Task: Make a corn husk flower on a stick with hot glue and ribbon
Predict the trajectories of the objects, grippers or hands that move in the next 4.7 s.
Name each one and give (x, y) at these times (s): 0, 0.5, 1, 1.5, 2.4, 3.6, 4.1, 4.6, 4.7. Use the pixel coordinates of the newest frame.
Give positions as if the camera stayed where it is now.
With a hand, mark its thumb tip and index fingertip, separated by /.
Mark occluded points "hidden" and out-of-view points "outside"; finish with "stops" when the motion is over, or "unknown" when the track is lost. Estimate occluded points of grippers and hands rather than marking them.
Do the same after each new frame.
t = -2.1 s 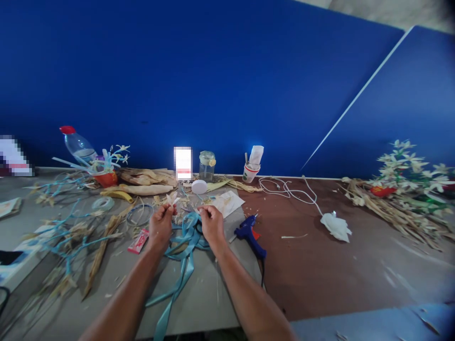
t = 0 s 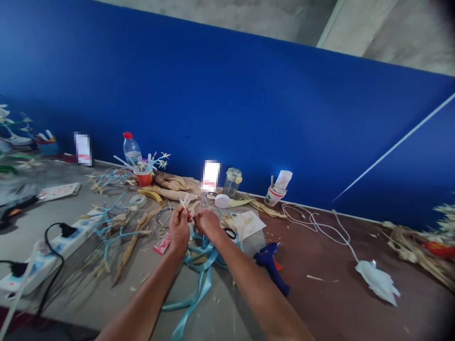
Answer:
small corn husk flower: (186, 202) (182, 202) (200, 208) (209, 215) (207, 214) (210, 214) (215, 221) stops
pale corn husk strip: hidden (195, 207) (217, 203) (226, 207) (225, 206) (214, 213) (220, 231) stops
left hand: (187, 209)/(187, 211) (186, 210)/(186, 211) (207, 218)/(206, 218) (216, 226)/(211, 230) (215, 221)/(212, 221) stops
right hand: (195, 215)/(196, 220) (196, 213)/(197, 216) (215, 207)/(216, 212) (229, 205)/(228, 210) (227, 205)/(227, 209) (217, 214)/(219, 219) (218, 214)/(220, 217) (229, 205)/(226, 213) (228, 205)/(225, 214)

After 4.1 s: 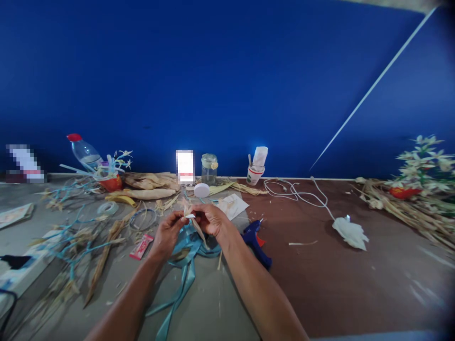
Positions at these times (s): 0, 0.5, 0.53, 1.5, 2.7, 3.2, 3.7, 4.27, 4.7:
small corn husk flower: (188, 215) (188, 216) (188, 216) (190, 219) (192, 219) (191, 220) (193, 220) (182, 211) (175, 205)
pale corn husk strip: (196, 224) (195, 225) (194, 225) (196, 231) (197, 231) (197, 231) (197, 231) (195, 229) (196, 235)
left hand: (188, 217)/(188, 217) (186, 217)/(186, 218) (186, 217)/(186, 218) (188, 220)/(187, 219) (191, 222)/(190, 224) (191, 222)/(190, 223) (190, 222)/(191, 222) (184, 216)/(181, 218) (179, 212)/(175, 215)
right hand: (191, 208)/(194, 210) (199, 196)/(199, 205) (198, 197)/(197, 206) (196, 201)/(202, 209) (198, 197)/(202, 207) (187, 215)/(192, 217) (188, 212)/(193, 217) (199, 202)/(202, 210) (192, 228)/(195, 226)

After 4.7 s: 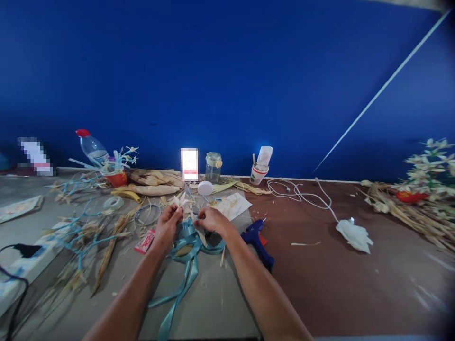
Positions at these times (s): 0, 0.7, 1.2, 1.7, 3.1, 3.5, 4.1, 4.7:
small corn husk flower: (180, 202) (184, 205) (178, 207) (181, 206) (178, 205) (179, 204) (182, 205) (170, 203)
pale corn husk strip: (200, 231) (193, 204) (188, 206) (190, 207) (194, 196) (196, 195) (199, 195) (197, 207)
left hand: (184, 209)/(179, 211) (193, 215)/(192, 211) (187, 211)/(187, 213) (188, 210)/(189, 215) (188, 211)/(187, 216) (188, 210)/(188, 215) (188, 212)/(189, 212) (180, 208)/(178, 213)
right hand: (195, 224)/(198, 223) (193, 207)/(196, 209) (189, 211)/(194, 214) (189, 210)/(193, 212) (191, 208)/(193, 211) (200, 205)/(200, 211) (195, 208)/(195, 213) (205, 212)/(204, 214)

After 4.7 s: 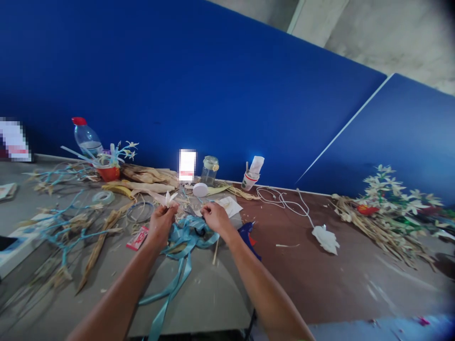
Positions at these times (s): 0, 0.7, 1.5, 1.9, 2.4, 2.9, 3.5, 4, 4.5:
small corn husk flower: (168, 200) (166, 201) (172, 203) (180, 207) (166, 203) (167, 204) (166, 203) (170, 204) (173, 206)
black-handled scissors: (202, 227) (202, 227) (202, 227) (202, 227) (202, 227) (189, 227) (193, 217) (198, 209) (199, 212)
left hand: (179, 205)/(176, 210) (177, 204)/(175, 208) (185, 207)/(184, 212) (193, 214)/(189, 221) (178, 204)/(178, 207) stops
right hand: (201, 212)/(200, 214) (204, 227)/(203, 222) (208, 204)/(202, 194) (196, 204)/(191, 200) (198, 225)/(191, 220) (192, 212)/(195, 216) (196, 209)/(196, 204) (200, 195)/(201, 203) (199, 194)/(196, 200)

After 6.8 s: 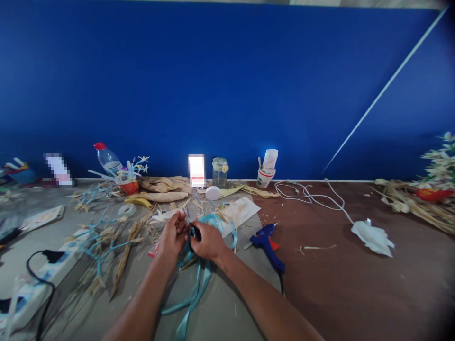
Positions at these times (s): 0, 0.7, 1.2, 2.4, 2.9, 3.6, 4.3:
small corn husk flower: (165, 217) (168, 217) (171, 218) (191, 218) (179, 211) (167, 215) (168, 214)
pale corn husk strip: hidden hidden hidden (210, 203) (205, 198) (192, 200) (193, 201)
black-handled scissors: (192, 227) (192, 227) (192, 225) (213, 212) (213, 212) (198, 221) (199, 221)
left hand: (181, 211)/(181, 215) (184, 213)/(184, 217) (186, 213)/(185, 216) (207, 221)/(202, 226) (196, 215)/(193, 217) (188, 212)/(185, 217) (189, 212)/(185, 219)
right hand: (190, 237)/(190, 229) (192, 235)/(191, 228) (192, 233)/(190, 226) (207, 211)/(209, 206) (205, 214)/(209, 207) (194, 230)/(193, 222) (196, 229)/(195, 226)

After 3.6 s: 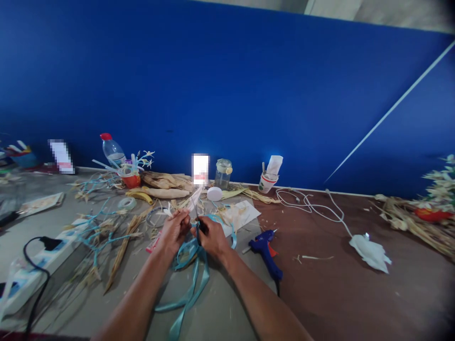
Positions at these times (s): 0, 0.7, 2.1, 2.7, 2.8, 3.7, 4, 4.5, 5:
small corn husk flower: (168, 211) (170, 211) (170, 207) (190, 215) (187, 214) (174, 209) stops
pale corn husk strip: (195, 199) (196, 200) (185, 204) (199, 212) (199, 212) (186, 210) (184, 209) stops
black-handled scissors: (199, 221) (200, 221) (202, 224) (210, 215) (210, 214) (206, 219) (199, 227) stops
left hand: (190, 211)/(186, 215) (190, 211)/(186, 217) (186, 207)/(184, 212) (200, 216)/(195, 205) (201, 217)/(195, 205) (190, 209)/(187, 213) unknown
right hand: (194, 229)/(194, 220) (197, 228)/(195, 225) (198, 233)/(197, 228) (201, 220)/(206, 210) (202, 219)/(207, 210) (199, 224)/(201, 214) (196, 234)/(195, 223) stops

